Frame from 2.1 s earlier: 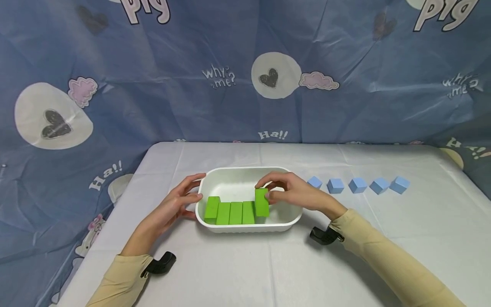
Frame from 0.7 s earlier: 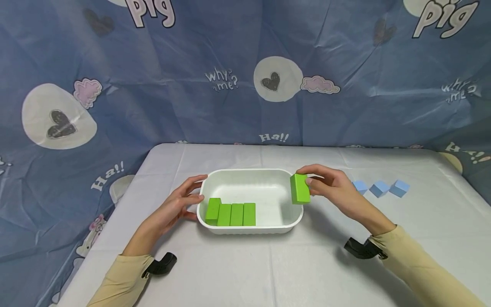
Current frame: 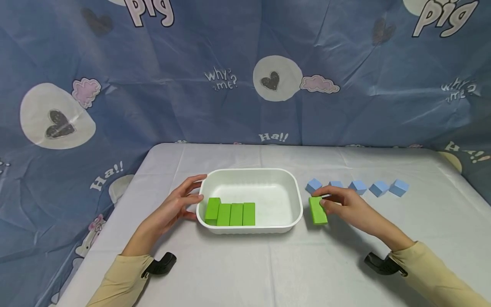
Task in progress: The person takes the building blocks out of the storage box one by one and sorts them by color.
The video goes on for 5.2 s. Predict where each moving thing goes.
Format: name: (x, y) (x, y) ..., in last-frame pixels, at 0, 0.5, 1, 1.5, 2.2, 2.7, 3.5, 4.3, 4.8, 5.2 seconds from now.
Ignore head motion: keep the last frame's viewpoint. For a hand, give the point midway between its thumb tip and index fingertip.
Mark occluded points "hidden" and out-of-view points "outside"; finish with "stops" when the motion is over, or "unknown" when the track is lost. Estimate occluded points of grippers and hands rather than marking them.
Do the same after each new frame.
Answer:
green rectangular block: (318, 211) (316, 217) (315, 223) stops
right hand: (312, 199) (308, 205) (312, 201) (312, 188) (293, 187) (266, 196) (245, 205) stops

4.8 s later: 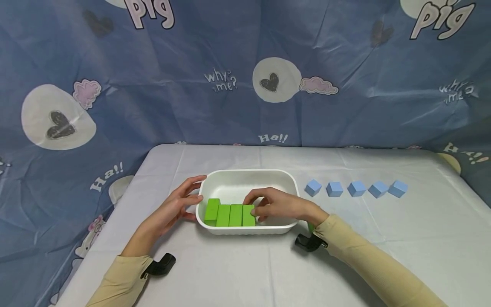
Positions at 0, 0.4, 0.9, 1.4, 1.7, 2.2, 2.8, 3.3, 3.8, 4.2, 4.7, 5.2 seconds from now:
green rectangular block: (249, 216) (249, 215) (251, 212) (253, 206) (255, 199) (260, 188) (298, 185) (320, 195) (336, 207) (342, 215) stops
right hand: (244, 210) (244, 208) (245, 203) (247, 195) (251, 188) (259, 177) (296, 174) (317, 185) (333, 196) (337, 204) stops

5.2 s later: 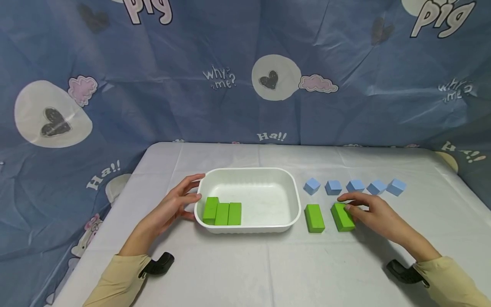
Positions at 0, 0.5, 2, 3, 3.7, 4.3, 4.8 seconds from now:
green rectangular block: (235, 214) (235, 214) (235, 214) (235, 214) (241, 215) (245, 211) (246, 202)
right hand: (337, 203) (327, 189) (241, 202) (232, 213) (238, 210) (239, 202) (241, 191)

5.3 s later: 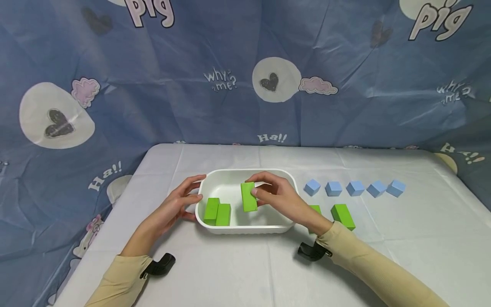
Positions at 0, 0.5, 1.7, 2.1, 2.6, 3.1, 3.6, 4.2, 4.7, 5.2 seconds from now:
green rectangular block: (249, 197) (259, 194) (312, 189) (328, 188) (341, 189) (358, 195) (366, 209) (365, 213) stops
right hand: (244, 187) (255, 184) (310, 179) (326, 178) (341, 179) (357, 185) (362, 200) (359, 203) (363, 204) (365, 201)

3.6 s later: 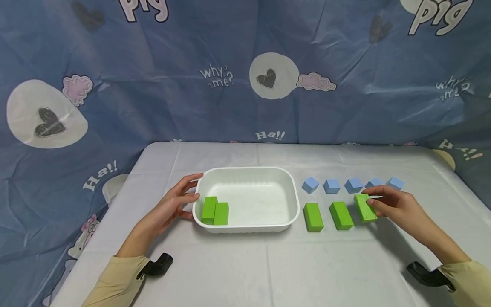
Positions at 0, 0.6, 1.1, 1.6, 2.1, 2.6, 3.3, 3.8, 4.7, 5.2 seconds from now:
right hand: (361, 198) (357, 201) (361, 202) (364, 199) (359, 190) (339, 182) (299, 175) (271, 180) (232, 202) (218, 209)

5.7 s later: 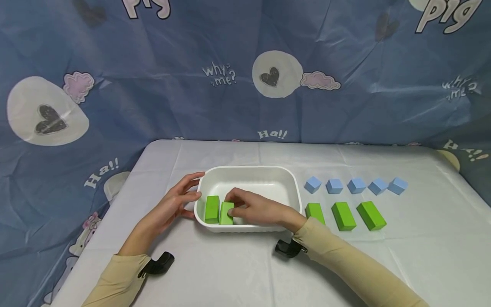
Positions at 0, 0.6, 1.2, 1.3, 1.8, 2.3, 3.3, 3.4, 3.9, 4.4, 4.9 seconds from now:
green rectangular block: (226, 213) (229, 213) (230, 211) (230, 211) (231, 204) (233, 197) (258, 187) (260, 187) (277, 185) (294, 180) (313, 179)
right hand: (222, 209) (223, 210) (223, 206) (223, 206) (224, 198) (228, 190) (254, 180) (256, 180) (273, 177) (291, 173) (310, 170)

